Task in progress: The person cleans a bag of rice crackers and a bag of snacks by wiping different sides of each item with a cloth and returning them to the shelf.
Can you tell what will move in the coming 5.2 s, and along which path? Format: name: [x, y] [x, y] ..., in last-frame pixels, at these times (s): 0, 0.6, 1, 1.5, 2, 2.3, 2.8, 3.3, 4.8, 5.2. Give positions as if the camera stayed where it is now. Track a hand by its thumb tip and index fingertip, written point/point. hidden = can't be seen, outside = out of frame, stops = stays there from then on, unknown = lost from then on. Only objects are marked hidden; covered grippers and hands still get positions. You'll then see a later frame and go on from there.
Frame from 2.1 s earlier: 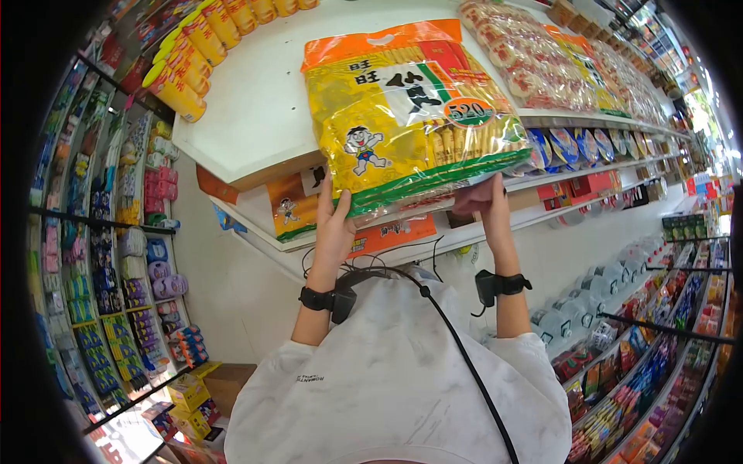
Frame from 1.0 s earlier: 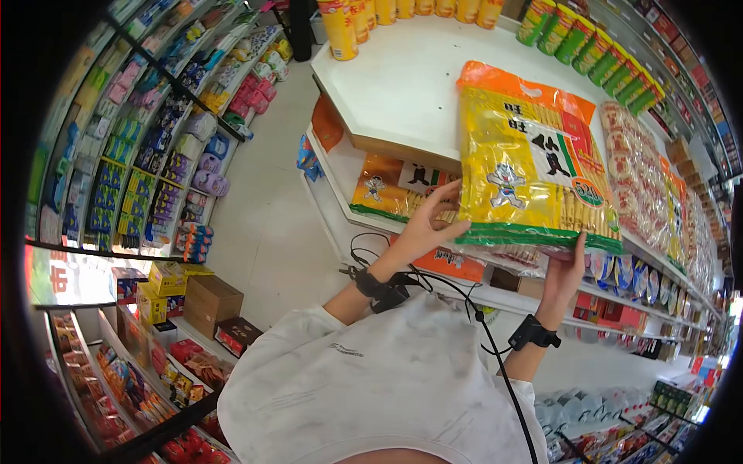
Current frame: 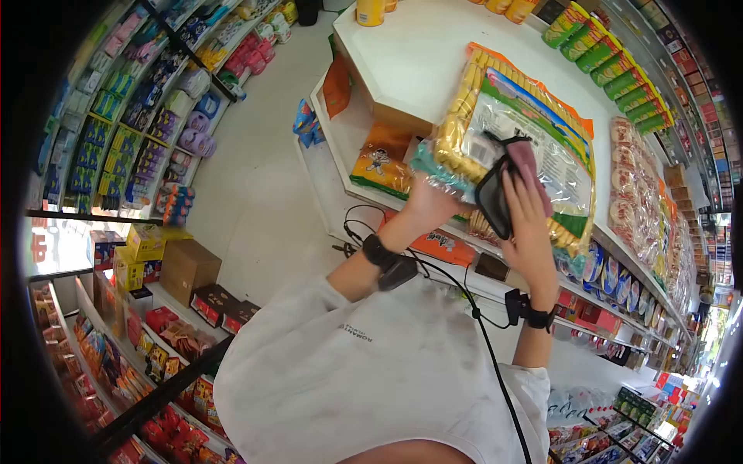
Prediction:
yellow rice cracker bag: [517, 151] [537, 160] [532, 155] [509, 138] [482, 144] [471, 116] [493, 138] [513, 149] [527, 138] [511, 138]
pink and black cloth: [513, 186] [514, 171] [589, 240] [484, 119] [475, 65] [453, 78] [476, 49] [576, 115] [508, 117] [543, 116]
left hand: [432, 145]/[473, 149] [426, 155]/[432, 152] [430, 142]/[433, 147] [429, 145]/[428, 123] [421, 146]/[418, 117] [421, 147]/[423, 121] [421, 147]/[426, 125] [421, 143]/[426, 121] [426, 140]/[429, 125] [422, 144]/[427, 129]
right hand: [517, 230]/[507, 175] [494, 209]/[516, 166] [570, 239]/[591, 229] [465, 151]/[475, 110] [466, 80]/[458, 69] [446, 98]/[444, 82] [471, 46]/[481, 54] [575, 105]/[573, 123] [504, 163]/[499, 125] [535, 132]/[534, 114]

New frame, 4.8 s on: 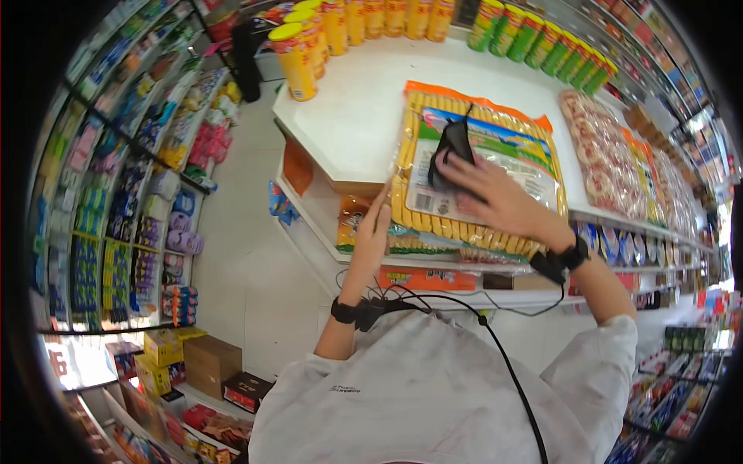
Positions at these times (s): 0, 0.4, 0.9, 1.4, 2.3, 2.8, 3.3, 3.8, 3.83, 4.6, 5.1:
yellow rice cracker bag: [478, 168] [476, 171] [478, 176] [475, 164] [466, 165] [472, 178] [478, 175] [474, 168] [475, 169] [487, 105] [553, 105]
pink and black cloth: [454, 157] [489, 135] [552, 188] [535, 128] [526, 200] [455, 201] [547, 228] [592, 247] [599, 247] [581, 205] [566, 237]
left hand: [388, 205]/[387, 187] [386, 208]/[386, 191] [386, 207]/[388, 186] [390, 210]/[389, 192] [389, 208]/[388, 189] [388, 210]/[388, 186] [388, 213]/[389, 190] [386, 208]/[379, 193] [387, 210]/[381, 196] [554, 281]/[539, 190] [564, 216]/[565, 163]
right hand: [465, 202]/[449, 167] [486, 155]/[481, 136] [550, 205]/[554, 183] [533, 126]/[536, 141] [516, 218]/[517, 187] [452, 232]/[443, 203] [537, 243]/[551, 219] [594, 265]/[606, 244] [594, 263]/[607, 241] [563, 199]/[579, 178] [578, 216]/[575, 197]

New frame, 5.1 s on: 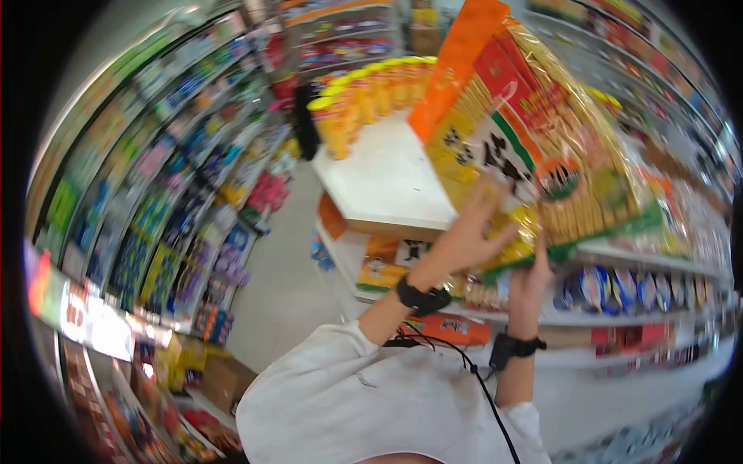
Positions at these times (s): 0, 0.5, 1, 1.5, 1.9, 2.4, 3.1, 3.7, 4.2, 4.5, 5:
yellow rice cracker bag: [528, 145] [508, 220] [520, 205] [522, 187] [521, 202] stops
clear bag of round snacks: [488, 292] [488, 292] [488, 292] [488, 292] [488, 292] [488, 292] [504, 281] [489, 309] [482, 317] stops
pink and black cloth: [541, 262] [529, 293] [556, 303] [536, 259] [576, 310] [564, 303] [544, 296] [551, 315] [528, 315] [521, 353] [521, 353]
left hand: [515, 230]/[509, 182] [473, 252]/[451, 216] [489, 232]/[471, 200] [487, 194]/[475, 163] [471, 220]/[456, 199] [482, 245]/[479, 233] [480, 287]/[469, 294] [461, 315]/[462, 303] [456, 324]/[458, 312] [457, 321]/[463, 308] [452, 318]/[453, 311]
right hand: [540, 235]/[544, 221] [539, 269]/[538, 261] [568, 300]/[570, 294] [540, 252]/[537, 246] [585, 307]/[582, 302] [560, 303]/[568, 297] [529, 299]/[539, 304] [542, 312]/[547, 308] [520, 317]/[535, 306] [517, 341]/[514, 345] [517, 343]/[511, 343]

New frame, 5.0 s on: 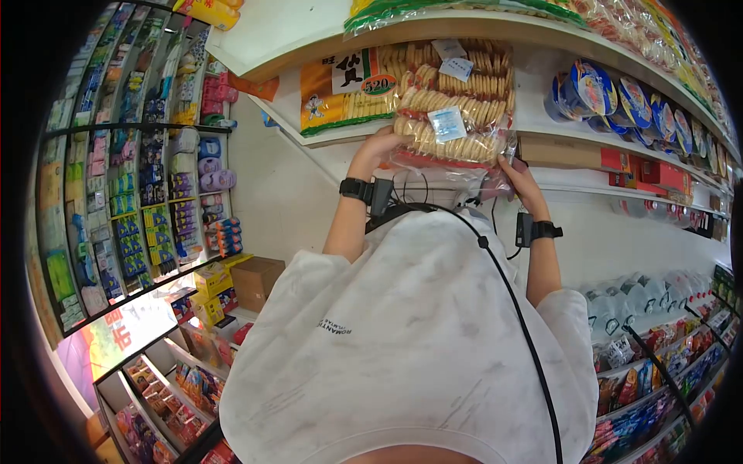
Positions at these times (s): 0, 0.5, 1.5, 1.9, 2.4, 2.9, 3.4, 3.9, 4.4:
clear bag of round snacks: [450, 130] [455, 128] [439, 133] [431, 134] [452, 125] [459, 123] [453, 125] [439, 125] [452, 132]
pink and black cloth: [511, 172] [459, 89] [390, 116] [427, 103] [434, 40] [501, 46] [509, 142] [544, 183] [514, 168]
left hand: [410, 137]/[412, 128] [417, 142]/[412, 132] [423, 150]/[417, 149] [413, 148]/[415, 160] [423, 146]/[425, 151] [423, 147]/[420, 158] [428, 144]/[424, 146] [377, 135]/[381, 108] [403, 156]/[406, 103]
right hand: [502, 159]/[497, 158] [464, 116]/[459, 88] [408, 129]/[385, 118] [440, 125]/[422, 102] [426, 47]/[431, 33] [490, 50]/[500, 43] [494, 153]/[504, 139] [544, 183]/[552, 169] [506, 177]/[510, 141]

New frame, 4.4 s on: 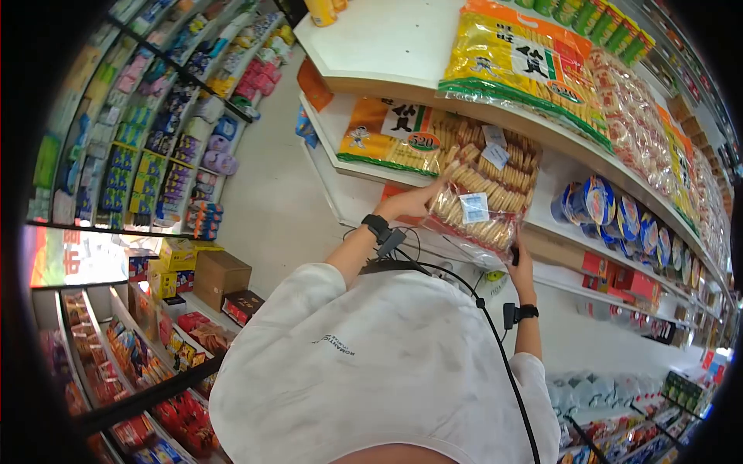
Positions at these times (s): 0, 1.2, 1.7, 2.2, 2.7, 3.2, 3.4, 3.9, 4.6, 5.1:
clear bag of round snacks: [478, 206] [484, 191] [473, 168] [469, 172] [460, 172] [445, 171] [438, 169] [425, 169] [402, 168] [419, 168]
pink and black cloth: [514, 251] [540, 167] [534, 199] [504, 235] [509, 231] [510, 228] [515, 206] [375, 160] [376, 168] [482, 183]
left hand: [431, 213]/[452, 169] [434, 224]/[448, 216] [392, 182]/[408, 182] [385, 202]/[404, 206] [377, 207]/[398, 210] [368, 192]/[391, 197] [367, 182]/[381, 196] [361, 189]/[379, 193] [356, 185]/[367, 191] [347, 187]/[360, 186]
right hand: [505, 257]/[519, 227] [534, 157]/[542, 146] [537, 190]/[553, 179] [511, 220]/[528, 213] [512, 213]/[516, 210] [511, 207]/[515, 208] [524, 191]/[527, 189] [364, 188]/[366, 171] [361, 193]/[365, 174] [463, 196]/[477, 179]

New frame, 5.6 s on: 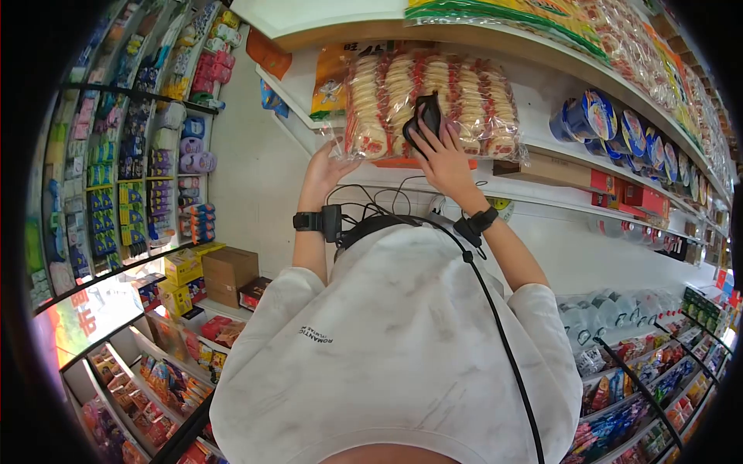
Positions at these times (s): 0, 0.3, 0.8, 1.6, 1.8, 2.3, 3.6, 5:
clear bag of round snacks: [432, 107] [434, 105] [430, 103] [399, 96] [396, 99] [391, 92] [421, 100] [427, 104]
pink and black cloth: [425, 122] [528, 132] [502, 70] [367, 57] [365, 59] [418, 62] [471, 69] [520, 107]
left hand: [333, 141]/[344, 138] [338, 136]/[344, 142] [368, 121]/[358, 131] [342, 126]/[347, 131] [339, 129]/[348, 128] [330, 121]/[337, 124] [355, 110]/[350, 116] [375, 110]/[358, 105]
right hand: [419, 156]/[415, 132] [504, 130]/[522, 117] [482, 61]/[495, 55] [371, 62]/[382, 45] [368, 63]/[379, 52] [421, 71]/[417, 51] [462, 73]/[476, 55] [516, 107]/[522, 115]

